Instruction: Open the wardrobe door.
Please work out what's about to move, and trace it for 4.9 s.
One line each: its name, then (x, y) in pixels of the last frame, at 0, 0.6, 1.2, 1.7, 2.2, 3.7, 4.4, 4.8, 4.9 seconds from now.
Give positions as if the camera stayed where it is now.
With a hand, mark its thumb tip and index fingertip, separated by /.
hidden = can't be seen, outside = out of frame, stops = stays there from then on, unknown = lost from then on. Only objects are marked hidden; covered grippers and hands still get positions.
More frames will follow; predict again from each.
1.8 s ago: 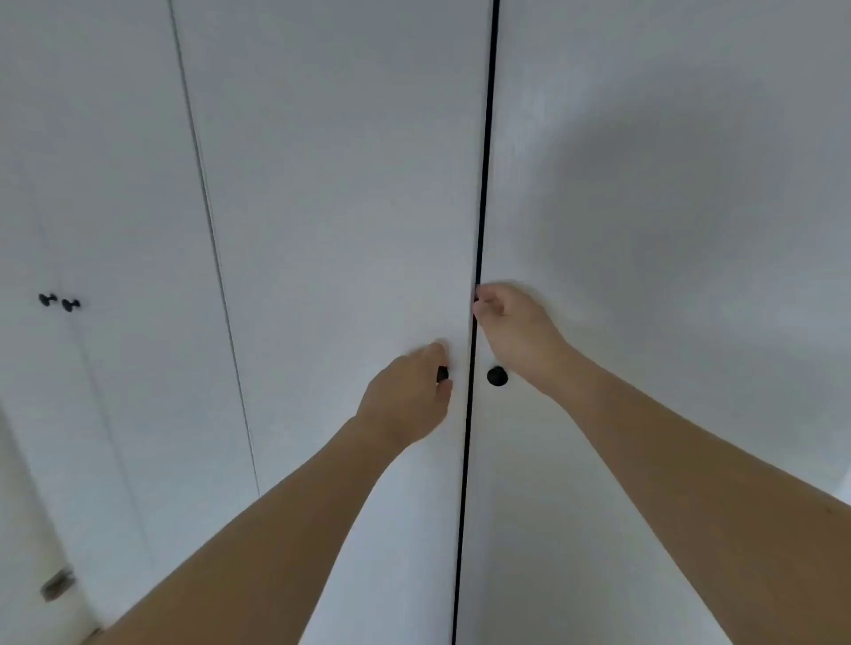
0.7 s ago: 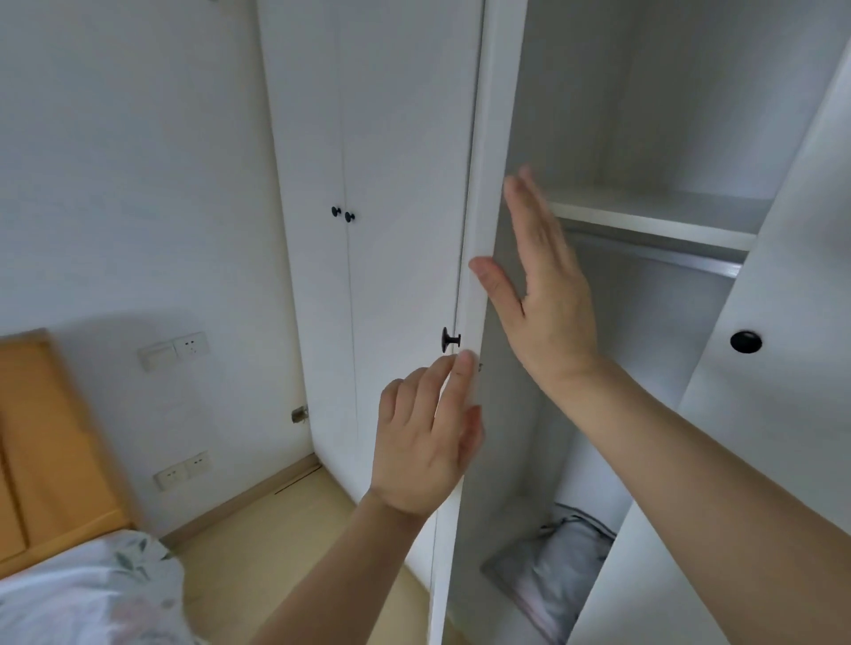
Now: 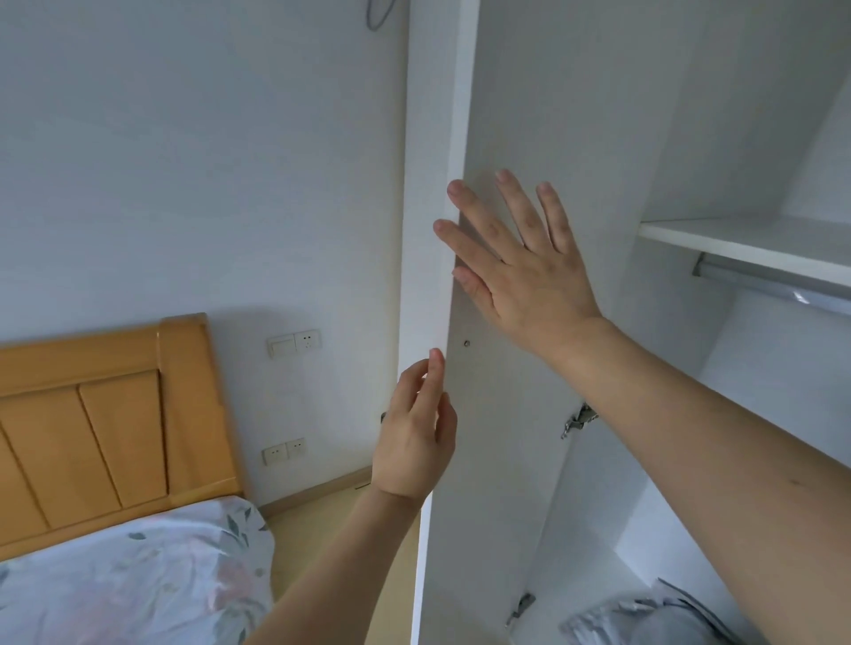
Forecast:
white wardrobe door with black knob: (519, 346) (517, 332) (520, 296) stops
left hand: (438, 396)/(436, 343) (395, 356)/(393, 314) (607, 391)/(585, 341) outside/(834, 391) outside outside unknown
right hand: (462, 255)/(451, 211) (411, 243)/(406, 207) (732, 266)/(748, 198) outside outside unknown

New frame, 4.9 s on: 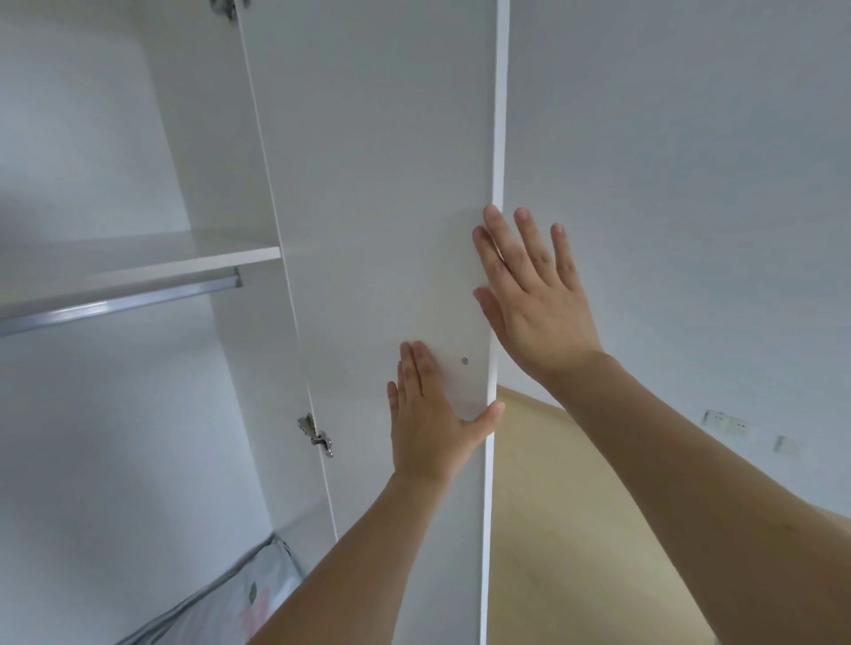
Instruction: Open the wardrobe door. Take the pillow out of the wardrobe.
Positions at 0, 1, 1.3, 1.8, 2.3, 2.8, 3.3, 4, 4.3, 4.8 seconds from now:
white wardrobe door with black knob: (392, 293) outside stops
floral pillow: (233, 605) (233, 605) (233, 605) (233, 605) (233, 605) outside outside outside (73, 637) (94, 574)
left hand: (501, 400)/(413, 343) (46, 634)/outside outside/(73, 630) outside outside outside outside outside outside outside
right hand: (486, 281)/(487, 223) (127, 541)/(126, 492) (173, 605)/(178, 552) outside/(220, 622) outside outside outside outside (197, 644)/(212, 640) outside/(154, 642)

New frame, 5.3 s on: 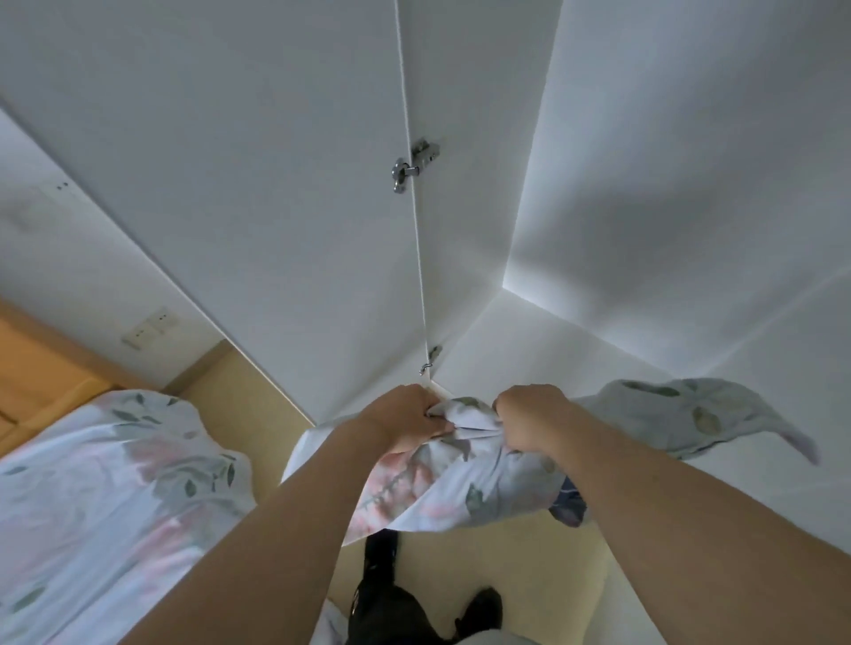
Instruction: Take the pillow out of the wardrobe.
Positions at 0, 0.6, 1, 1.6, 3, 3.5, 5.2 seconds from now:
white wardrobe door with black knob: (253, 186) (249, 183) (251, 178) (381, 188) (564, 115) (558, 107) (547, 135)
white wardrobe door with black knob: (811, 519) (811, 519) (811, 519) (811, 519) (811, 519) (811, 519) outside
floral pillow: (505, 459) (390, 463) (417, 470) (515, 547) (531, 451) (518, 470) outside
left hand: (448, 423)/(435, 433) (215, 323)/(176, 325) (241, 323)/(232, 342) (408, 362)/(390, 390) (610, 298)/(577, 300) (565, 311)/(591, 283) outside
right hand: (519, 426)/(516, 426) (428, 429)/(421, 425) (448, 432)/(442, 428) (514, 506)/(510, 502) (546, 444)/(556, 435) (540, 467)/(552, 469) outside

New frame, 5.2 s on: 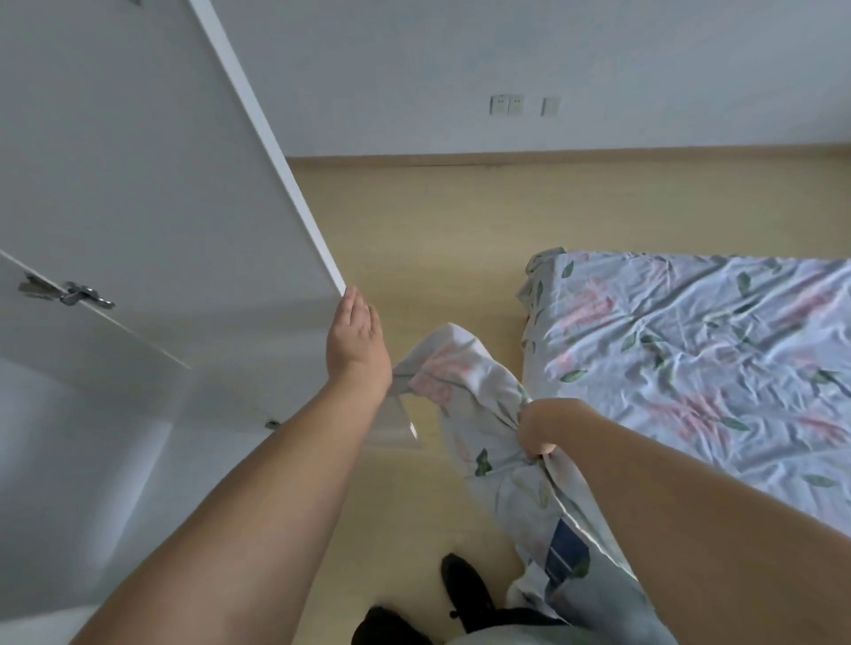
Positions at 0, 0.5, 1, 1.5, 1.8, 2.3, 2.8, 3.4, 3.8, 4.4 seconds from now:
white wardrobe door with black knob: (160, 199) (133, 248) (106, 295) outside outside outside outside outside outside hidden
floral pillow: (525, 485) (491, 475) (444, 504) (372, 545) (325, 567) (252, 582) (215, 547) outside outside hidden
right hand: (532, 452)/(535, 429) (494, 446)/(496, 438) (436, 483)/(443, 458) (360, 515)/(365, 492) (301, 538)/(312, 517) (225, 546)/(231, 535) (185, 541)/(192, 536) outside outside unknown

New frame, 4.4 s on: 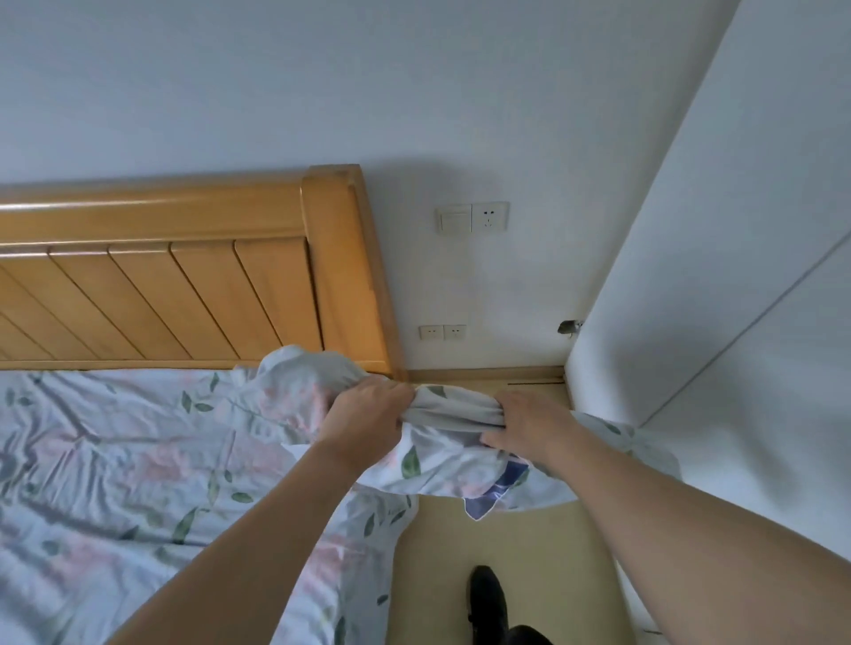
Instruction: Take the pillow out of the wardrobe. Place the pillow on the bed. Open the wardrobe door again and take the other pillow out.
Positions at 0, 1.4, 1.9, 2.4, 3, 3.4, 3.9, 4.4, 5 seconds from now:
floral pillow: (459, 446) (224, 362) (238, 439) (211, 425) (211, 425) (211, 425) hidden hidden hidden
white wardrobe door with black knob: (718, 213) (718, 213) (718, 213) (718, 213) (718, 213) (718, 213) (718, 213) outside outside
left hand: (384, 412)/(398, 414) (122, 382)/(129, 367) (163, 512)/(165, 485) (205, 455)/(201, 437) (379, 332)/(377, 303) (569, 275)/(579, 238) outside outside outside
right hand: (481, 432)/(496, 412) (195, 370)/(181, 358) (228, 507)/(230, 481) (241, 445)/(242, 419) (421, 352)/(435, 322) (621, 320)/(645, 293) (817, 245)/(845, 246) (843, 219)/outside (769, 179)/(757, 192)

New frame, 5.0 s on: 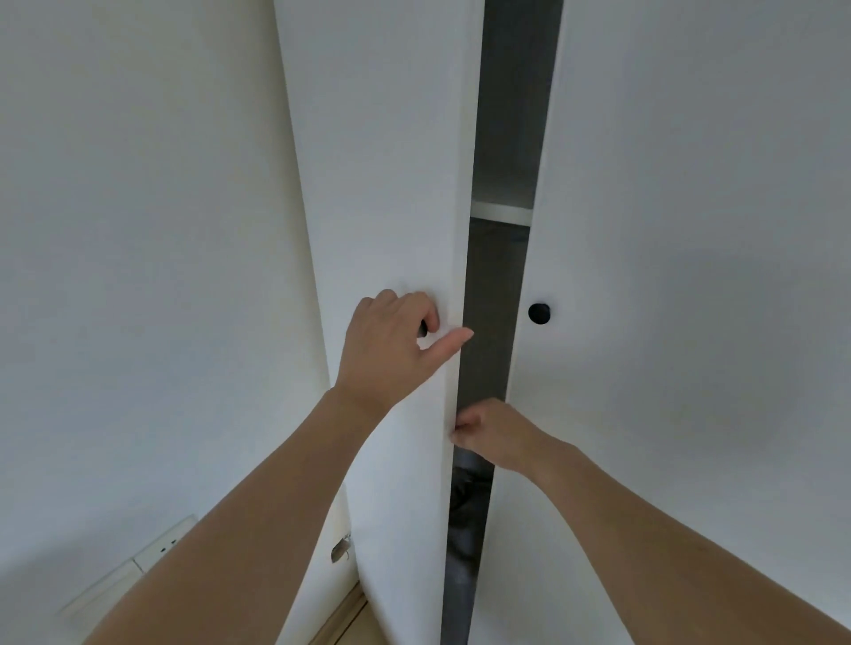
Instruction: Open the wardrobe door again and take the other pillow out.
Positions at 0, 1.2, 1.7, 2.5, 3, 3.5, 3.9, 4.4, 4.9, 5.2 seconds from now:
white wardrobe door with black knob: (392, 279) (243, 292) (235, 295) (293, 307) (293, 307) (293, 307) (293, 307) (293, 307) hidden hidden
white wardrobe door with black knob: (685, 306) (685, 306) (685, 306) (685, 306) (685, 306) (643, 290) (630, 314) (585, 416) outside outside
left hand: (465, 324)/(430, 332) (117, 362)/(68, 298) (18, 333)/outside (358, 312)/(333, 265) (498, 345)/(509, 313) (511, 350)/(521, 360) (504, 361)/(508, 375) (477, 457)/(469, 471) outside outside
right hand: (444, 433)/(443, 443) (206, 450)/(219, 356) (179, 422)/(172, 356) (441, 307)/(447, 243) (541, 222)/(531, 153) (550, 240)/(539, 165) (540, 252)/(530, 168) (517, 325)/(514, 207) (688, 560)/(772, 392) unknown

